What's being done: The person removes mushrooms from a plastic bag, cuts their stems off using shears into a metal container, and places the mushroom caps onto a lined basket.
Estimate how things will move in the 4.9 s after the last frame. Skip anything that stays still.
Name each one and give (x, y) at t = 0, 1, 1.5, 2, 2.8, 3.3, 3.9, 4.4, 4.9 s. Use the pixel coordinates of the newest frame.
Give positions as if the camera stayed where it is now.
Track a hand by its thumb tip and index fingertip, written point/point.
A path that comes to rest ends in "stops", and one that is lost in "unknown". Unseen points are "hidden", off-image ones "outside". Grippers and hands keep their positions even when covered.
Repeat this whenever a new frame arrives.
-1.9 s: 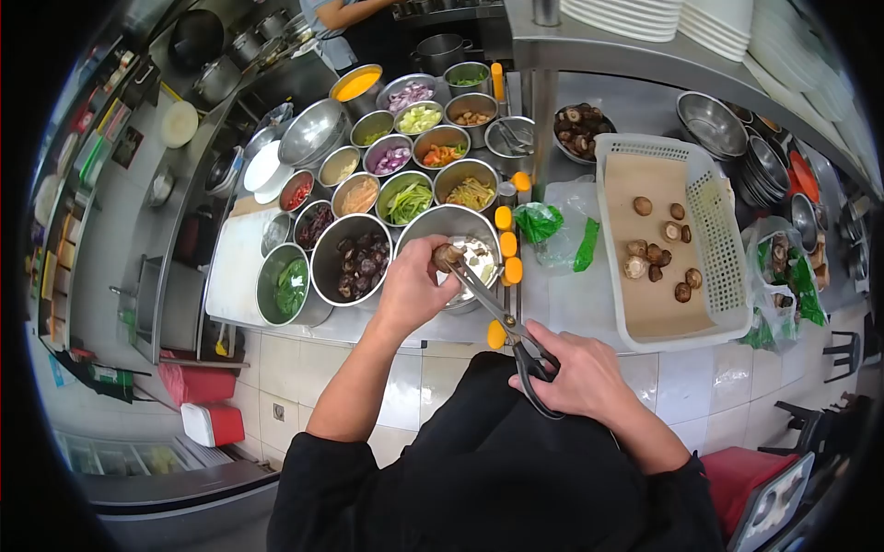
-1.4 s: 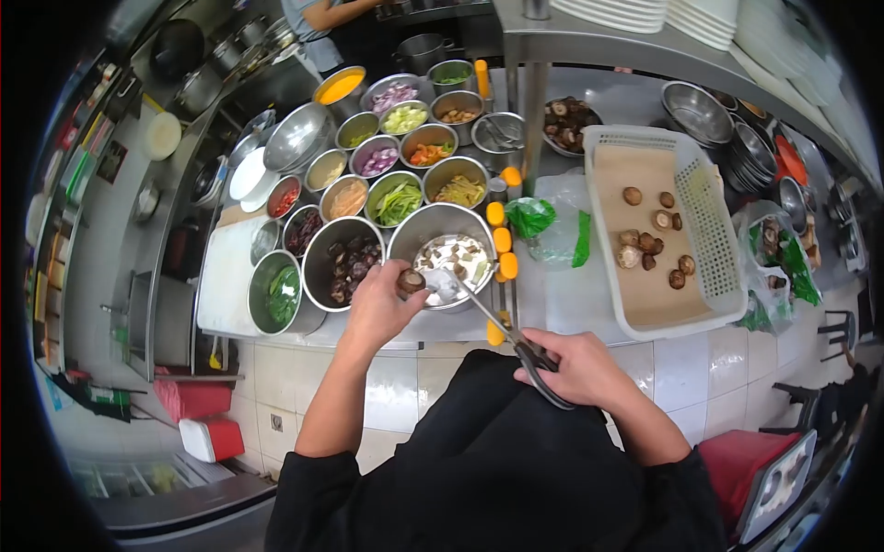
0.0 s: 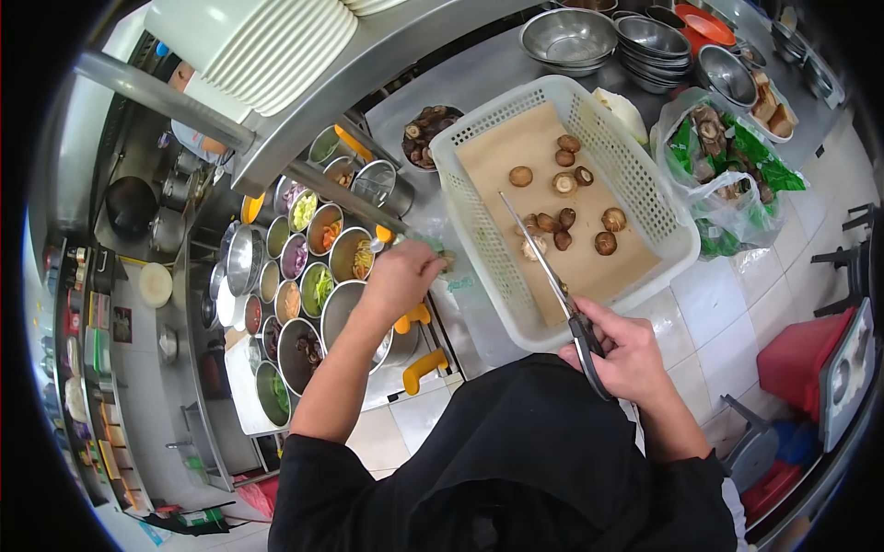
black-handled kitchen shears: (566, 304) (464, 335) (391, 360) (381, 381) (556, 329) (663, 333) (756, 278) (766, 251) (479, 348)
green and clear bag of mushrooms: (707, 132) (707, 132) (707, 132) (707, 132) (707, 132) (707, 132) (710, 132) (647, 60) (434, 260)
nearly empty green and clear plastic bag: (449, 255) (449, 255) (449, 255) (449, 255) (459, 259) (454, 298) stops
brown mushroom: (443, 261) (380, 270) (335, 318) (329, 348) hidden hidden hidden hidden hidden
left hand: (439, 269)/(430, 262) (363, 252)/(388, 245) (318, 323)/(330, 304) (316, 350)/(324, 337) (460, 286)/(441, 217) (468, 238)/(467, 204) (766, 153)/(770, 137) outside (384, 230)/(398, 240)
right hand: (563, 354)/(575, 301) (474, 398)/(483, 332) (414, 408)/(409, 356) (399, 412)/(395, 378) (538, 379)/(567, 331) (629, 375)/(668, 335) (730, 314)/(752, 285) (746, 283)/(760, 248) (486, 426)/(474, 355)

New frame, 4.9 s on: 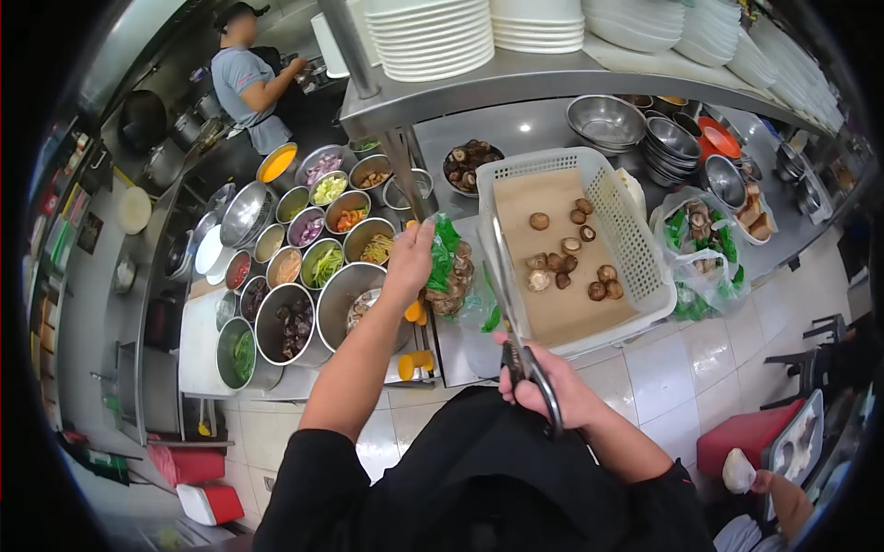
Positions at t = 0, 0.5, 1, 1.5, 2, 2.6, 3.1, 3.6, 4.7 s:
black-handled kitchen shears: (511, 328) (448, 343) (438, 332) (448, 313) (484, 261) (424, 256) (451, 293) (477, 255) (400, 355)
green and clear bag of mushrooms: (447, 269) (463, 266) (461, 271) (459, 265) (452, 284) (430, 266) (435, 277) (430, 264) (433, 266)
brown mushroom: hidden hidden hidden hidden hidden hidden hidden (424, 259) (336, 303)
left hand: (429, 223)/(433, 237) (422, 221)/(435, 243) (437, 221)/(425, 235) (424, 212)/(426, 226) (443, 256)/(433, 276) (403, 217)/(412, 235) (389, 194)/(384, 209) (428, 284)/(424, 270) (340, 318)/(327, 289)
right hand: (508, 395)/(498, 338) (444, 370)/(437, 361) (450, 347)/(424, 347) (440, 333)/(430, 325) (494, 225)/(478, 250) (425, 291)/(428, 234) (454, 320)/(456, 278) (463, 290)/(484, 257) (412, 397)/(423, 352)

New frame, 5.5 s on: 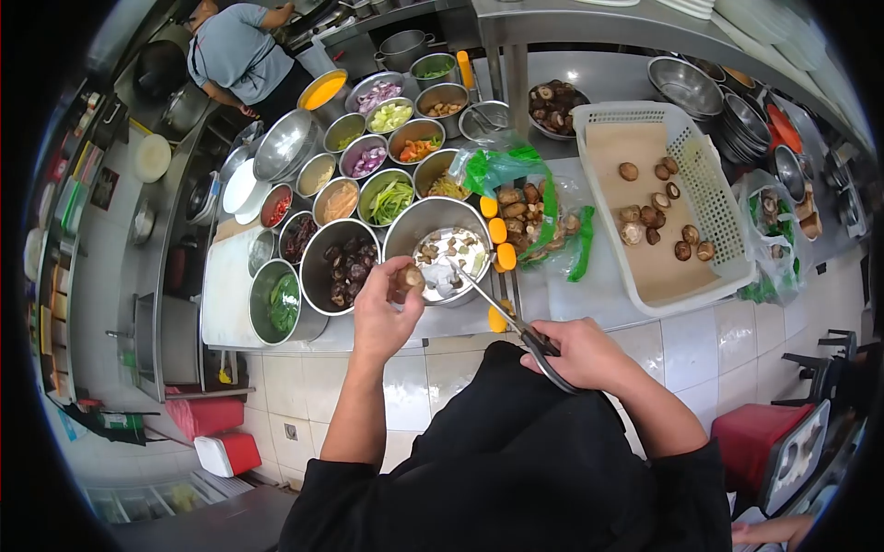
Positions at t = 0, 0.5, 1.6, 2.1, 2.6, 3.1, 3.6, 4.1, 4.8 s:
black-handled kitchen shears: (515, 322) (625, 309) (621, 303) (499, 300) (531, 316) (578, 327) (548, 300) (498, 319) (583, 315)
brown mushroom: (407, 280) (433, 252) hidden hidden hidden hidden hidden hidden hidden
brown mushroom: hidden hidden (489, 198) (434, 252) (427, 248) (629, 171) stops
brown mushroom: hidden hidden hidden hidden hidden hidden (463, 229) (421, 272) (422, 254)
left hand: (419, 288)/(409, 263) (428, 252)/(415, 255) (489, 194)/(492, 185) (425, 256)/(428, 242) (421, 250)/(417, 234) (510, 211)/(510, 201) (460, 233)/(462, 214) (416, 279)/(411, 260) (430, 252)/(419, 254)
right hand: (527, 362)/(531, 343) (618, 353)/(625, 321) (611, 354)/(626, 305) (519, 348)/(532, 305) (547, 359)/(563, 344) (588, 371)/(601, 349) (553, 362)/(574, 309) (512, 355)/(521, 336) (584, 367)/(593, 333)

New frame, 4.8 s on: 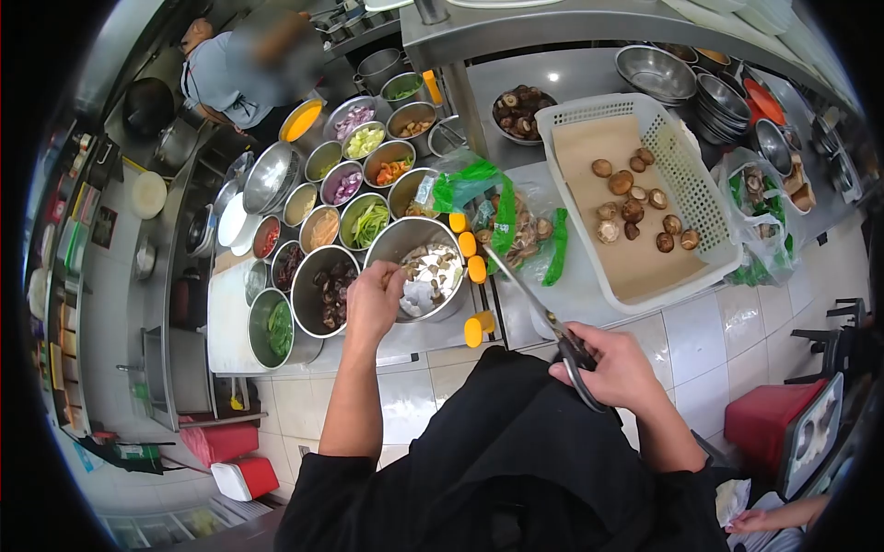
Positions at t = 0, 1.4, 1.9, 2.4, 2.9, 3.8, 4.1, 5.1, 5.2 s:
black-handled kitchen shears: (551, 320) (567, 314) (467, 315) (509, 321) (604, 317) (475, 313) (465, 321) (577, 315) (570, 307)
green and clear bag of mushrooms: (493, 214) (493, 214) (493, 214) (493, 214) (493, 214) (493, 214) (493, 214) (510, 215) (513, 213)
brown mushroom: (399, 273) (621, 183) stops
brown mushroom: hidden (454, 220) (406, 264) (388, 278) (578, 189) stops
brown mushroom: hidden hidden hidden hidden hidden (417, 270) (410, 290) (600, 184) (600, 184)
left hand: (403, 272)/(394, 274) (432, 215)/(446, 202) (386, 277)/(389, 258) (389, 291)/(376, 273) (489, 261)/(489, 247) (394, 260)/(405, 263) (388, 276)/(397, 279) (535, 211)/(530, 187) (542, 215)/(527, 180)
right hand: (555, 372)/(565, 338) (566, 373)/(584, 323) (483, 361)/(498, 316) (516, 363)/(530, 331) (596, 355)/(612, 326) (498, 358)/(508, 309) (493, 358)/(494, 321) (580, 360)/(589, 325) (566, 346)/(575, 321)

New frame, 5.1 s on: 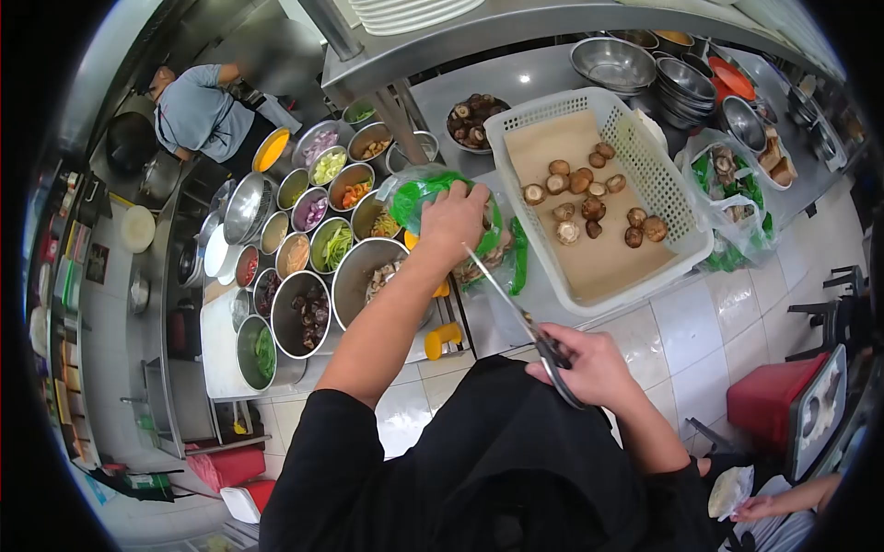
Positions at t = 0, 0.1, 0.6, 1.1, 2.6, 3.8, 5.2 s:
black-handled kitchen shears: (528, 323) (521, 315) (507, 291) (459, 240) (522, 240) (412, 342) (512, 321)
green and clear bag of mushrooms: (460, 228) (464, 225) (450, 228) (447, 227) (476, 216) (483, 233) (483, 233)
left hand: (484, 221)/(478, 198) (492, 225)/(475, 192) (464, 253)/(441, 195) (465, 255)/(472, 194) (497, 244)/(497, 224) (347, 308)/(342, 286) (433, 261)/(430, 226)
right hand: (533, 368)/(542, 331) (518, 354)/(529, 328) (490, 320)/(508, 289) (455, 277)/(467, 217) (495, 270)/(522, 234) (427, 384)/(431, 338) (516, 363)/(533, 312)

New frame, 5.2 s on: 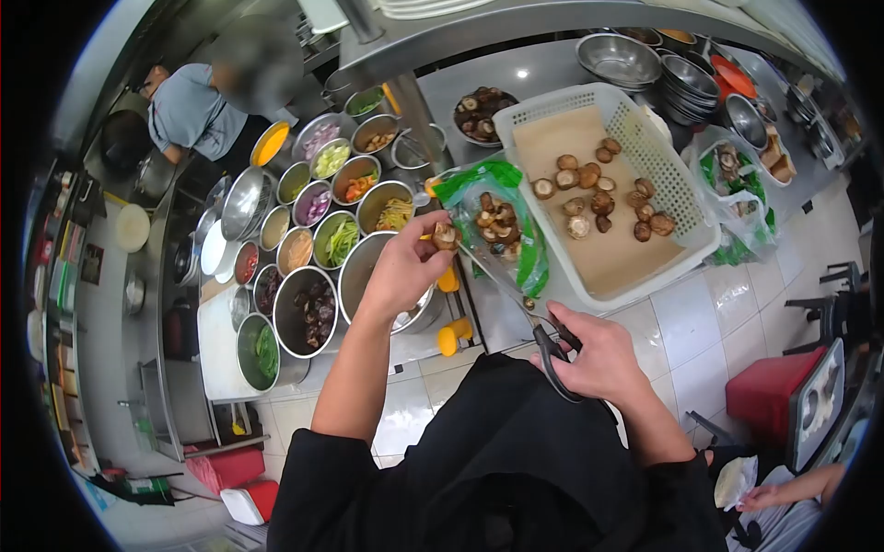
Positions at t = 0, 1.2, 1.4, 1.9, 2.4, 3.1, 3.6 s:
black-handled kitchen shears: (532, 315) (529, 346) (551, 343) (480, 314) (453, 332) (610, 296) (477, 304)
brown mushroom: hidden hidden (481, 221) (407, 266) (372, 303) hidden hidden
left hand: (449, 254)/(444, 218) (505, 240)/(510, 225) (478, 231)/(489, 208) (407, 282)/(397, 251) (375, 313)/(362, 286) (495, 204)/(485, 193) (407, 267)/(402, 245)
right hand: (537, 357)/(552, 305) (546, 383)/(551, 356) (562, 386)/(567, 348) (496, 364)/(504, 312) (483, 355)/(474, 327) (604, 342)/(619, 303) (500, 353)/(505, 305)

